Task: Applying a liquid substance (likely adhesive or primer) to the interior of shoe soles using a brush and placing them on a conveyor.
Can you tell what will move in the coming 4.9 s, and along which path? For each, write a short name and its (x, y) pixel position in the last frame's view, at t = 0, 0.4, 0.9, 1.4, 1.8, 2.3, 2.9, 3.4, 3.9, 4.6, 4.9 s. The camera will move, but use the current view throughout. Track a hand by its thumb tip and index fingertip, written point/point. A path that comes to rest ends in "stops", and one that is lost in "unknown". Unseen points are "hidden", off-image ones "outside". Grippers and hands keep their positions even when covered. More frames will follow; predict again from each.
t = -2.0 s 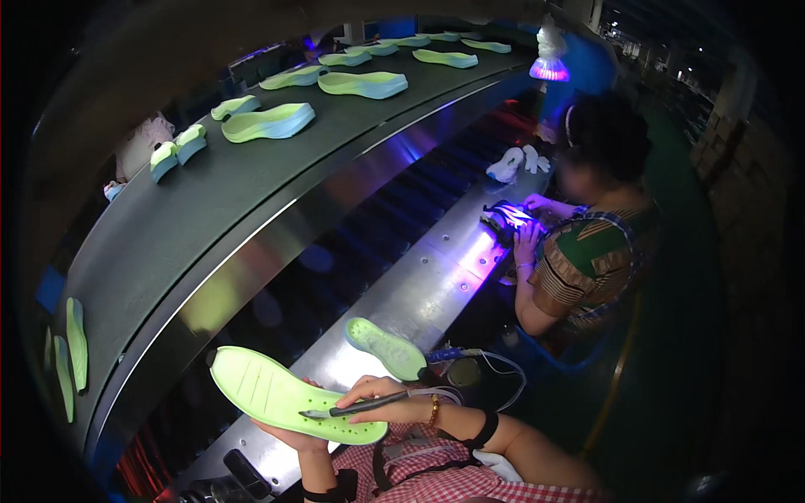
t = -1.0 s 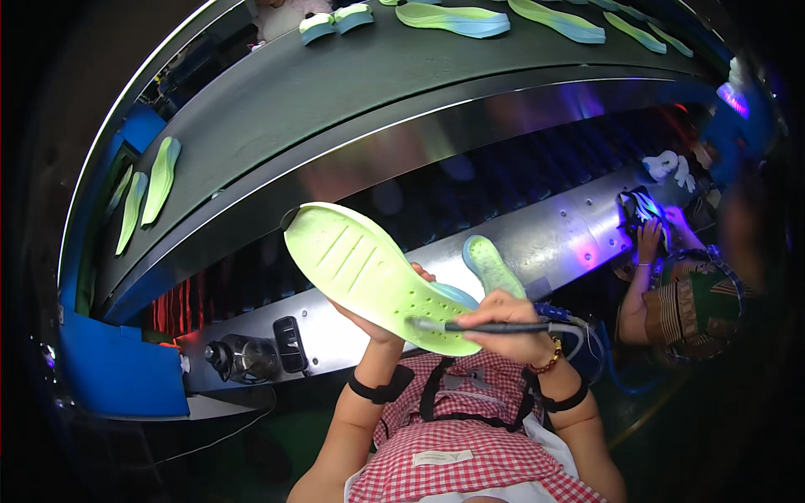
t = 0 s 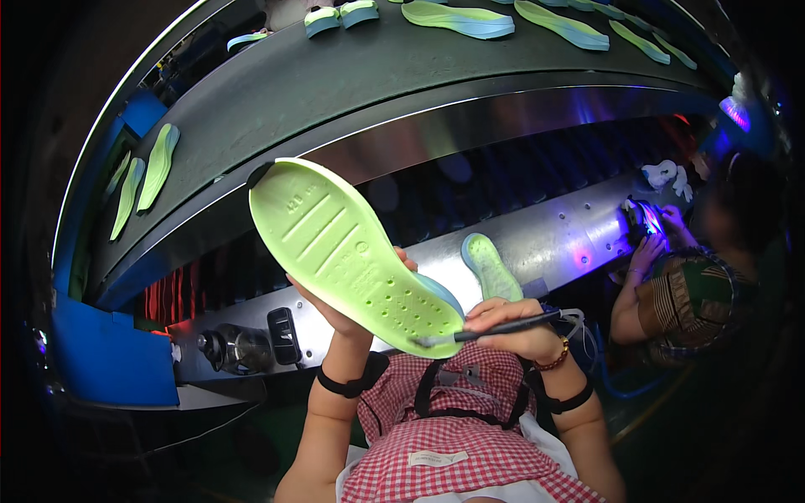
green and blue shoe sole: (350, 259) (423, 233) (466, 301) (448, 311) (428, 312) (376, 304) (379, 294) (379, 288) (360, 278) (395, 224) (396, 218)
black-handled brush with feed tube: (488, 331) (479, 367) (486, 360) (495, 347) (506, 349) (492, 345) (471, 380) (463, 334) (498, 346) (455, 341) (454, 354)
left hand: (291, 272)/(371, 229) (365, 310)/(415, 277) (412, 302)/(440, 305) (370, 309)/(415, 309) (345, 311)/(387, 308) (359, 296)/(390, 275) (327, 285)/(382, 260) (319, 281)/(376, 249) (297, 276)/(354, 234) (341, 295)/(398, 259) (354, 284)/(396, 252)
right hand: (479, 351)/(469, 337) (467, 372)/(455, 358) (487, 374)/(471, 368) (498, 361)/(485, 356) (503, 359)/(491, 351) (484, 358)/(477, 342) (458, 381)/(450, 371) (449, 351)/(442, 334) (478, 363)/(468, 347) (455, 350)/(449, 334) (445, 354)/(437, 340)

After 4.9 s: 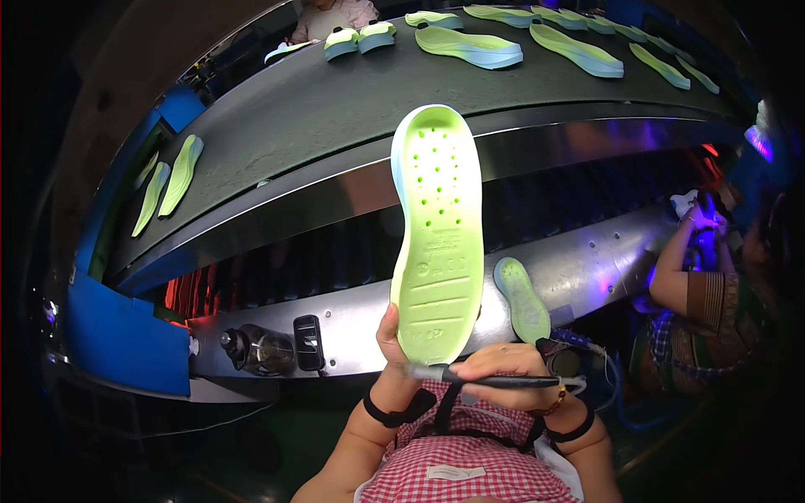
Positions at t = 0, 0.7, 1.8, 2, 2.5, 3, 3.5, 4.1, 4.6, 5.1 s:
green and blue shoe sole: (438, 239) (502, 297) (466, 339) (463, 333) (487, 301) (467, 309) (453, 305) (217, 156) (203, 157) (203, 157)
black-handled brush with feed tube: (487, 379) (499, 384) (549, 375) (549, 360) (500, 347) (526, 298) (473, 329) (522, 299) (532, 298) (568, 312)
left hand: (392, 303)/(435, 273) (429, 303)/(465, 304) (411, 349)/(433, 348) (406, 347)/(430, 342) (427, 325)/(455, 319) (425, 328)/(449, 322) (422, 326)/(443, 319) (197, 221)/(221, 182) (491, 106)/(462, 74) (466, 93)/(449, 83)
right hand: (477, 378)/(472, 364) (500, 391)/(484, 386) (545, 376)/(531, 373) (542, 369)/(532, 359) (499, 350)/(492, 337) (521, 298)/(519, 286) (472, 341)/(472, 320) (568, 294)/(535, 293) (563, 301)/(542, 292) (562, 317)/(562, 304)

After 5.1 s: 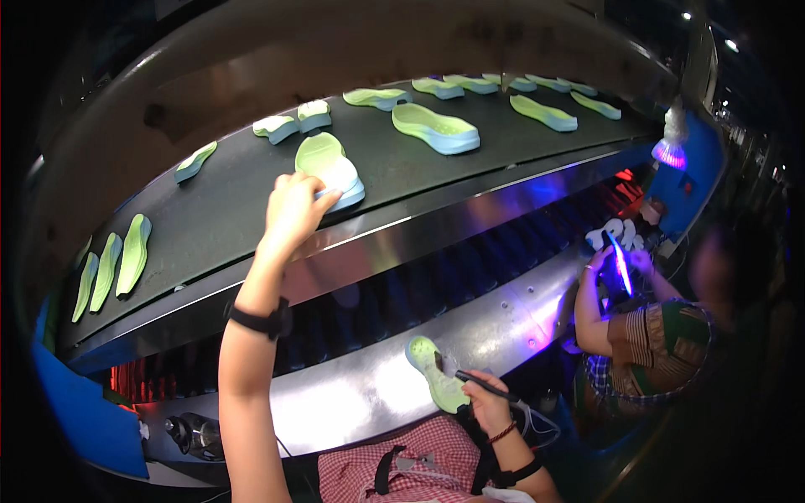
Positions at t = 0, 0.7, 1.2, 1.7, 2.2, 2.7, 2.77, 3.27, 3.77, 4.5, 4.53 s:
green and blue shoe sole: (330, 171) (356, 400) (381, 408) (361, 388) (362, 404) (336, 385) (317, 384) (291, 377) (281, 371) (391, 380) (391, 385)
black-handled brush with feed tube: (474, 380) (453, 374) (401, 359) (396, 414) (386, 426) (398, 414) (398, 437) (407, 429) (415, 421) (428, 445) (422, 438)
left hand: (331, 199)/(318, 190) (330, 407)/(370, 399) (341, 391)/(393, 380) (321, 382)/(364, 366) (325, 384)/(369, 369) (293, 389)/(342, 361) (282, 393)/(333, 360) (247, 393)/(290, 347) (237, 388)/(291, 343) (340, 402)/(380, 397) (342, 402)/(383, 398)
right hand: (468, 386)/(467, 374) (448, 379)/(445, 369) (393, 364)/(391, 354) (386, 419)/(380, 407) (380, 426)/(369, 417) (392, 423)/(381, 411) (389, 444)/(376, 436) (406, 430)/(391, 418) (413, 433)/(400, 421) (424, 465)/(405, 460) (422, 459)/(403, 454)

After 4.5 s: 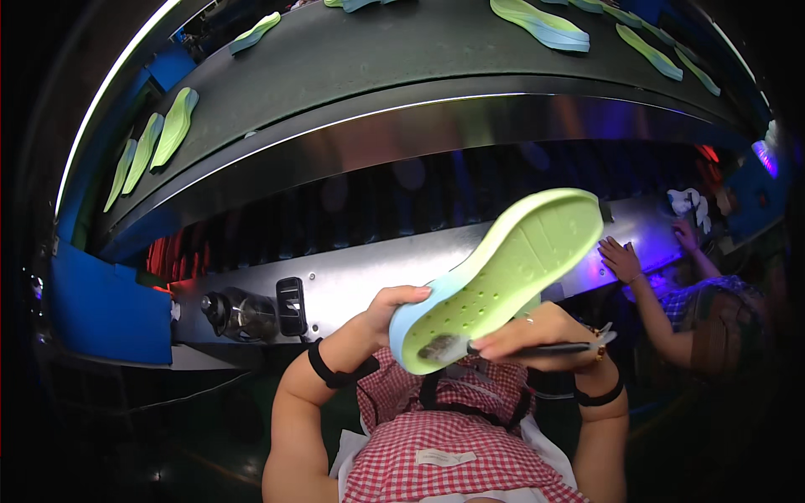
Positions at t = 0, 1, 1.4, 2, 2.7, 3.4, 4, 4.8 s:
green and blue shoe sole: (493, 279) (444, 298) (438, 303) (422, 281) (388, 245) (441, 192) (497, 225) (493, 287)
black-handled brush with feed tube: (509, 348) (528, 347) (499, 312) (478, 332) (515, 355) (497, 342) (521, 335) (552, 311)
left hand: (422, 289)/(464, 292) (343, 281)/(380, 279) (384, 265)/(450, 254) (356, 262)/(430, 234) (310, 245)/(395, 199) (388, 264)/(436, 235) (414, 248)/(457, 241) (445, 279)/(462, 290)
right hand: (501, 374)/(485, 365) (520, 355)/(514, 347) (486, 321)/(482, 303) (470, 339)/(466, 324) (508, 365)/(500, 351) (490, 341)/(482, 319) (506, 359)/(495, 346) (553, 328)/(537, 322)

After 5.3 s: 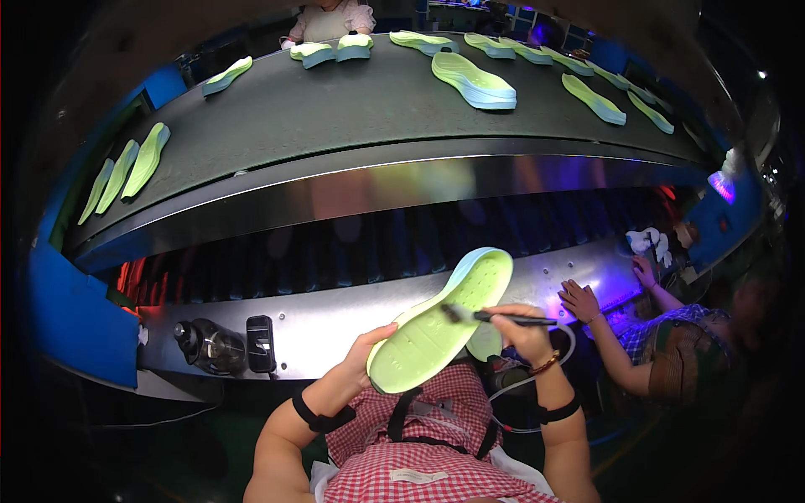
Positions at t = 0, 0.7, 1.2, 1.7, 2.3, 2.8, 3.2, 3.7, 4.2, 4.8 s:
green and blue shoe sole: (440, 322) (267, 108) (276, 92) stops
black-handled brush with feed tube: (501, 317) (501, 335) (493, 329) (478, 328) (478, 328) (488, 329) (485, 328) (529, 320) (465, 328) (480, 321)
left hand: (396, 326)/(422, 326) (225, 181)/(267, 144) (421, 165)/(410, 146) (411, 164)/(405, 143) (416, 159)/(410, 143) (423, 158)/(419, 143) (425, 157)/(421, 143) (411, 150)/(407, 133) unknown
right hand: (493, 320)/(486, 312) (505, 336)/(499, 327) (494, 328)/(491, 321) (479, 327)/(474, 321) (477, 326)/(473, 321) (488, 328)/(483, 323) (488, 327)/(483, 322) (523, 320)/(547, 286) (460, 327)/(472, 304) (475, 320)/(493, 302)

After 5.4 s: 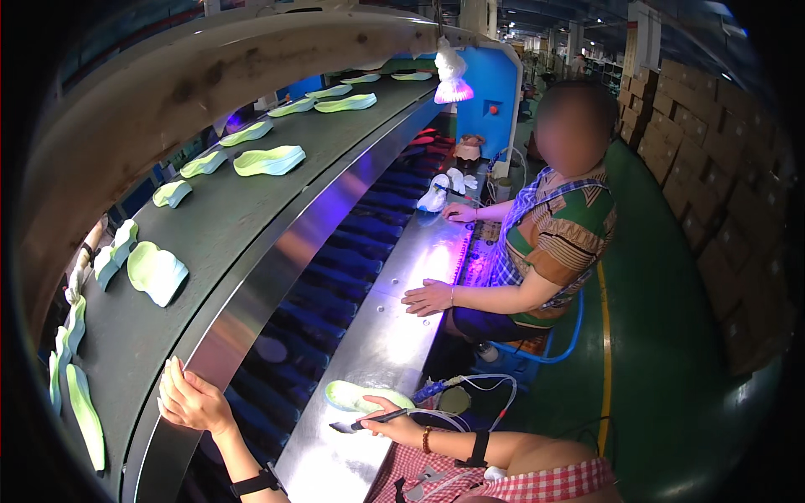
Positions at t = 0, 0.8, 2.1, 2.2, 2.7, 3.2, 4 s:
black-handled brush with feed tube: (371, 420) (377, 413) (381, 403) (380, 405) (388, 401) stops
left hand: (182, 373)/(172, 360) (183, 371)/(171, 359) (171, 395)/(151, 390) (170, 392)/(151, 389) (176, 388)/(162, 383) (170, 391)/(160, 382) (168, 400)/(155, 391)
right hand: (365, 424)/(364, 399) (371, 416)/(370, 394) (376, 407)/(373, 388) (375, 407)/(372, 390) (385, 402)/(382, 389) stops

